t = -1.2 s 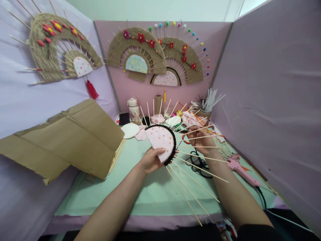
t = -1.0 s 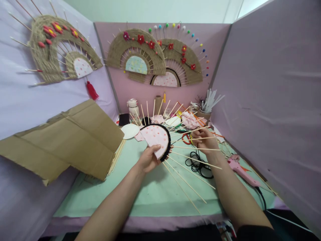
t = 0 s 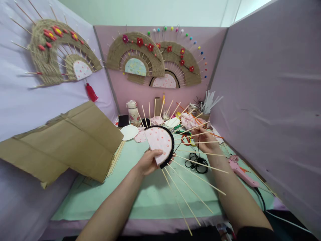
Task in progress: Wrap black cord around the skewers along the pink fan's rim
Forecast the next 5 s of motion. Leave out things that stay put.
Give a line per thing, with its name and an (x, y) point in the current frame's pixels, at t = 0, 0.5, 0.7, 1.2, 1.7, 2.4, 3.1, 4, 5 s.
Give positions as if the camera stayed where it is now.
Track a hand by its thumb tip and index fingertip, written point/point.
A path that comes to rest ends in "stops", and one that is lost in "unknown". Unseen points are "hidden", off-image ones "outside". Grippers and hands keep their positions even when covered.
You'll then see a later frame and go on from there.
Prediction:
pink dotted fan with wooden skewers: (162, 144) (166, 147) (166, 147) (164, 146) (157, 143) (159, 142) (168, 151) (164, 149) (163, 148)
left hand: (163, 152)/(169, 149) (165, 157)/(172, 150) (164, 158)/(173, 149) (163, 160)/(172, 148) (158, 151)/(163, 139) (160, 153)/(166, 141) (163, 166)/(175, 152) (158, 163)/(170, 144) (157, 163)/(169, 144)
right hand: (197, 127)/(198, 127) (192, 129)/(191, 128) (192, 129)/(192, 128) (193, 128)/(193, 129) (204, 126)/(206, 132) (209, 124)/(210, 126) (192, 128)/(191, 127) (196, 128)/(194, 126) (203, 125)/(203, 125)

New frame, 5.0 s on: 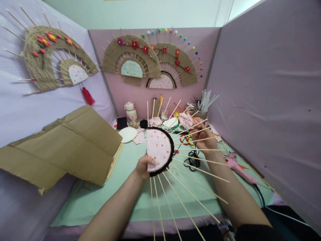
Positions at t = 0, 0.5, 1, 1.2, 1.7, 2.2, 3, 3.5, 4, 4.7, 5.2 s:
pink dotted fan with wooden skewers: (161, 149) (160, 149) (157, 145) (158, 147) (161, 149) (165, 153) (166, 155) (163, 155) (158, 152) (159, 151) (167, 160)
left hand: (156, 164)/(167, 145) (156, 163)/(166, 143) (155, 157)/(163, 140) (155, 157)/(164, 141) (156, 163)/(167, 144) (157, 169)/(170, 152) (156, 166)/(171, 149) (151, 163)/(168, 146) (150, 157)/(164, 143) (151, 156)/(164, 141) (157, 165)/(172, 152)
right hand: (200, 124)/(200, 125) (193, 128)/(193, 127) (208, 124)/(209, 131) (211, 124)/(212, 130) (194, 127)/(197, 129) (191, 128)/(192, 128) (190, 128)/(190, 128) (192, 127)/(192, 129) (205, 125)/(209, 132) (210, 126)/(210, 129) (185, 131)/(186, 133)

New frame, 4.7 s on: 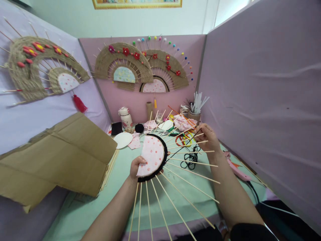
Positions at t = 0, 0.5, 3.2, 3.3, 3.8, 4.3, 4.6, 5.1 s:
pink dotted fan with wooden skewers: (154, 156) (163, 164) (164, 163) (165, 161) (162, 164) stops
black cord: (191, 157) (187, 161) (185, 167) (186, 167) (185, 166) (186, 166) (187, 163) (191, 153)
left hand: (145, 162)/(159, 145) (153, 170)/(167, 156) (158, 143)/(159, 144) (163, 144)/(162, 143) (155, 148)/(163, 148) (156, 150)/(167, 147) (158, 150)/(167, 146) (158, 151)/(167, 150)
right hand: (202, 127)/(202, 131) (179, 134)/(180, 136) (168, 152)/(168, 150) (168, 149)/(168, 148) (170, 142)/(171, 143) (171, 141)/(172, 142) (181, 133)/(182, 132) (202, 125)/(203, 124)

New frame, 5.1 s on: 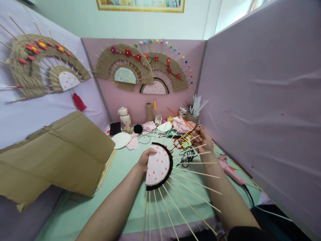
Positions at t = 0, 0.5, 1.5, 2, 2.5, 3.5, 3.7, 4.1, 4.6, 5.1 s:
pink dotted fan with wooden skewers: (160, 165) (159, 166) (160, 165) (160, 165) (157, 163) (136, 156) (139, 155) (142, 157) (148, 161) (148, 163)
black cord: (188, 155) (188, 161) (183, 168) (183, 168) (183, 161) (187, 136) (186, 143) (192, 144) (179, 143) (183, 142)
left hand: (156, 153)/(165, 151) (156, 153)/(165, 151) (156, 149)/(163, 150) (155, 149)/(164, 149) (154, 148)/(166, 145) (131, 142)/(140, 137) (134, 142)/(145, 138) (139, 143)/(147, 140) (146, 147)/(157, 142) (148, 149)/(159, 144)
right hand: (200, 128)/(201, 127) (189, 129)/(192, 126) (165, 145)/(167, 148) (166, 145)/(167, 143) (178, 133)/(177, 133) (192, 110)/(193, 113) (189, 112)/(191, 113) (151, 130)/(145, 130) (169, 121)/(172, 125) (174, 115)/(176, 120)

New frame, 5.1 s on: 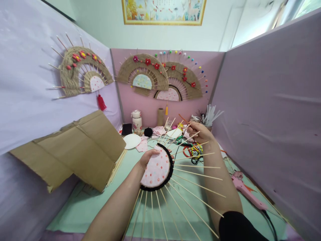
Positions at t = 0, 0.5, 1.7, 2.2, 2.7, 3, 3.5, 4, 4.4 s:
black cord: (195, 151) (197, 151) (200, 151) (199, 152) (184, 147) (190, 148) (190, 148) (201, 149) (196, 152)
left hand: (159, 153)/(171, 149) (159, 153)/(171, 149) (161, 150)/(173, 150) (164, 151)/(174, 149) stops
right hand: (188, 122)/(190, 127) (194, 120)/(194, 125) (162, 131)/(166, 135) (160, 130)/(164, 135) (171, 128)/(173, 130) (184, 122)/(185, 123) (189, 120)/(191, 117) (169, 129)/(170, 126) (155, 140)/(156, 137)

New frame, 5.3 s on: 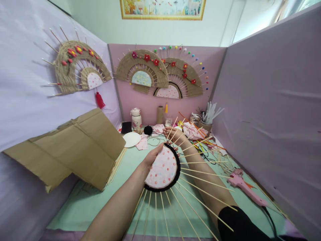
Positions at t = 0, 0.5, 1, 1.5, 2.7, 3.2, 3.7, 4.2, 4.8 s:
pink dotted fan with wooden skewers: (165, 167) (165, 168) (165, 168) (166, 169) (160, 162) stops
black cord: (200, 149) (196, 149) (193, 147) (189, 146) (190, 148) (193, 152) stops
left hand: (164, 145)/(171, 141) (162, 144)/(169, 141) (163, 145)/(168, 144) (166, 148)/(170, 146) (159, 141)/(161, 137) (157, 140)/(157, 136) (157, 140)/(155, 136) (158, 140)/(158, 135) (162, 148)/(164, 137)
right hand: (166, 131)/(167, 128) (161, 137)/(162, 134) unknown

